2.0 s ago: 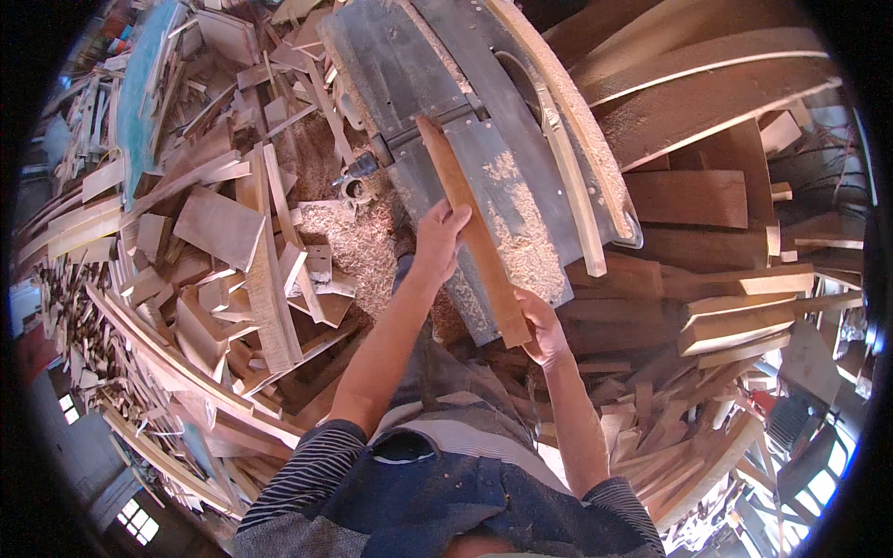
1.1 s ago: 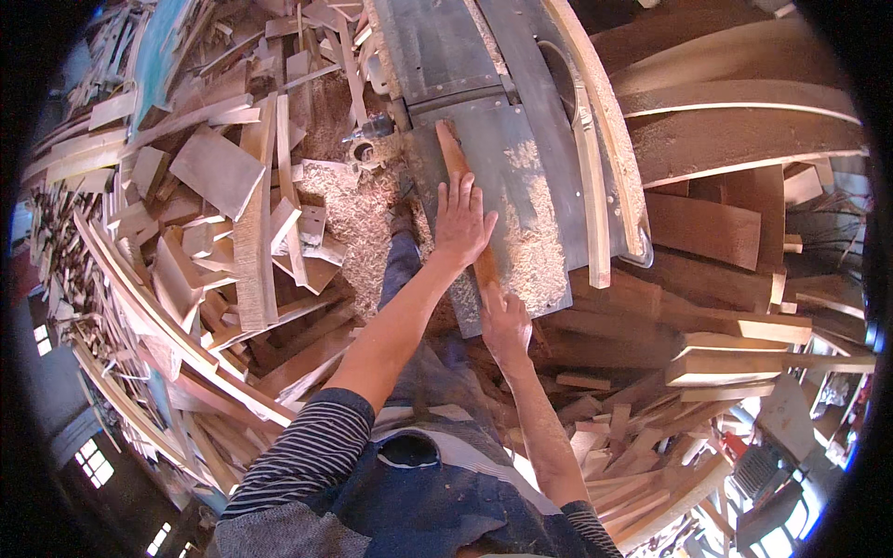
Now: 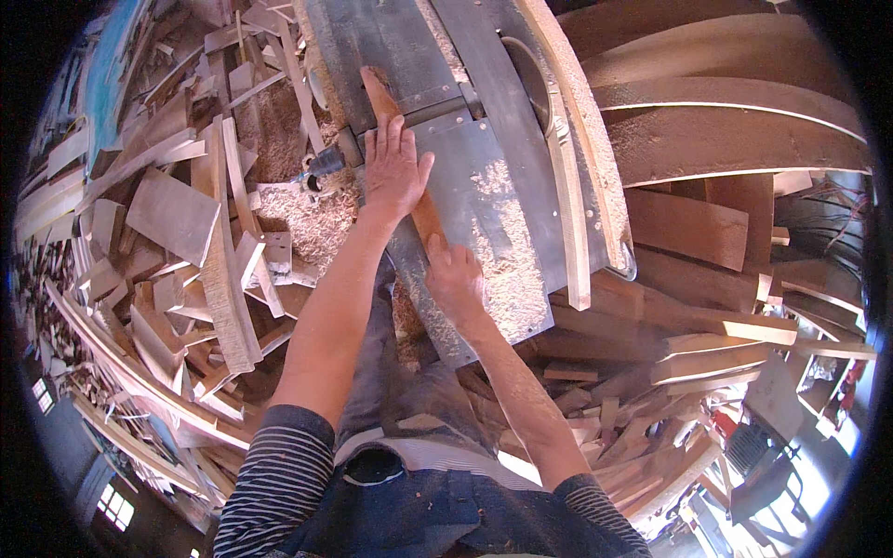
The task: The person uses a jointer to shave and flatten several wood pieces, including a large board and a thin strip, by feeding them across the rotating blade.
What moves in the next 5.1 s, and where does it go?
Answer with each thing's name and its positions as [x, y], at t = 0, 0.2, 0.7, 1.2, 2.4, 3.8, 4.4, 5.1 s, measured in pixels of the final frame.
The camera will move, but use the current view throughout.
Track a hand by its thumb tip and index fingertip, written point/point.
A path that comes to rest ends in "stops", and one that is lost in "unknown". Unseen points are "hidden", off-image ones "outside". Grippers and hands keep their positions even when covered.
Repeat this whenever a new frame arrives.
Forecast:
narrow reddish wooden strip: [409, 174] [404, 156] [385, 107] [372, 50] [474, 289] [401, 167] [383, 97] [371, 85]
left hand: [429, 155]/[406, 129] [425, 140]/[403, 116] [405, 85]/[386, 65] [391, 29]/[375, 12] [456, 260]/[460, 249] [429, 150]/[403, 125] [403, 77]/[384, 58] [388, 47]/[371, 29]
right hand: [437, 264]/[435, 234] [432, 254]/[431, 223] [408, 197]/[410, 165] [391, 121]/[394, 93] [505, 375]/[494, 341] [427, 259]/[426, 225] [406, 181]/[416, 145] [598, 276]/[615, 277]

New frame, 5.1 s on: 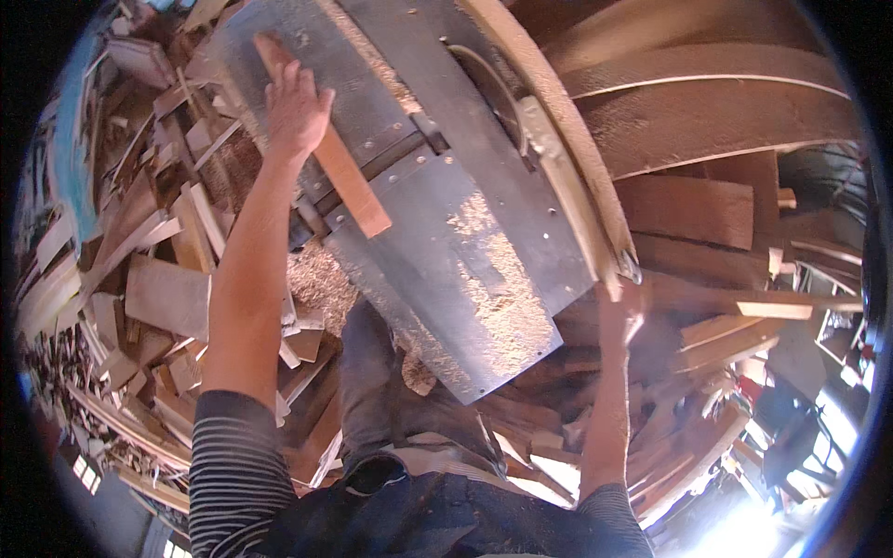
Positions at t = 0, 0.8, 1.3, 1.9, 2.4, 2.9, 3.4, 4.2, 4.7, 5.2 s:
narrow reddish wooden strip: [321, 133] [318, 72] [363, 197] [456, 312] [410, 272] [384, 242] [347, 178] [319, 119] [299, 74] [358, 225]
left hand: [328, 86]/[304, 70] [325, 32]/[300, 12] [321, 161]/[337, 146] [475, 316]/[455, 300] [445, 266]/[415, 243] [408, 221]/[379, 196] [368, 152]/[344, 130] [327, 80]/[318, 58] [304, 36]/[263, 28] [347, 216]/[338, 190]
right hand: [603, 283]/[620, 281] [561, 375]/[564, 377] [498, 357]/[509, 343] [499, 379]/[510, 363] [464, 355]/[465, 334] [439, 329]/[436, 308] [395, 272]/[394, 247] [467, 377]/[472, 361] [459, 384]/[467, 372] [476, 386]/[487, 368]

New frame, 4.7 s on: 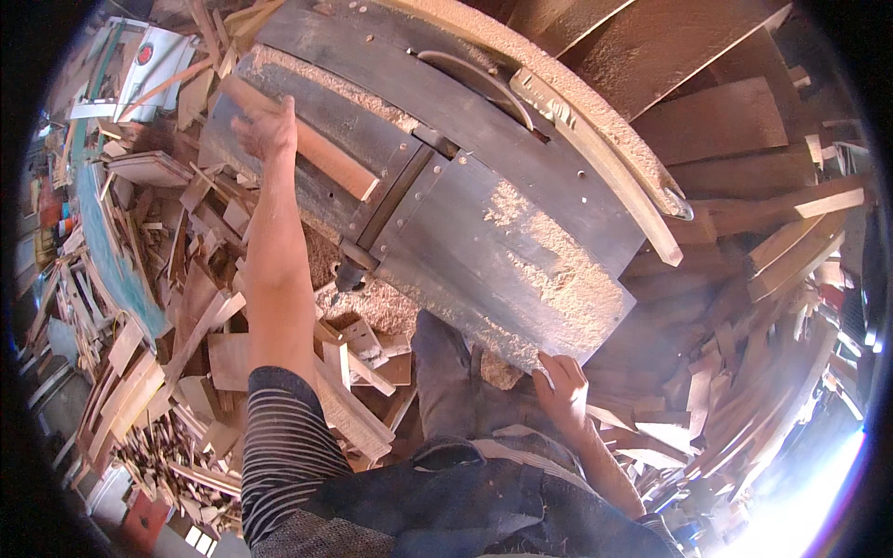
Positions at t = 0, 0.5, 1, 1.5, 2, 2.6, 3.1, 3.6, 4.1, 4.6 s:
narrow reddish wooden strip: [296, 134] [392, 251] [560, 327] [507, 309] [459, 283] [406, 241] [356, 200] [313, 152] [284, 123] [366, 253]
left hand: [284, 100]/[243, 109] [378, 248]/[363, 227] [558, 325]/[554, 305] [514, 290]/[484, 279] [461, 254]/[426, 242] [406, 209]/[373, 196] [352, 163]/[327, 154] [309, 119]/[286, 112] [283, 90]/[260, 89] [350, 298]/[379, 267]
right hand: [540, 371]/[544, 357] [552, 369]/[557, 349] [596, 383]/[599, 357] [564, 354]/[555, 332] [524, 331]/[509, 311] [475, 298]/[465, 279] [424, 258]/[409, 236] [369, 202]/[356, 182] [332, 161]/[327, 145] [413, 289]/[396, 268]

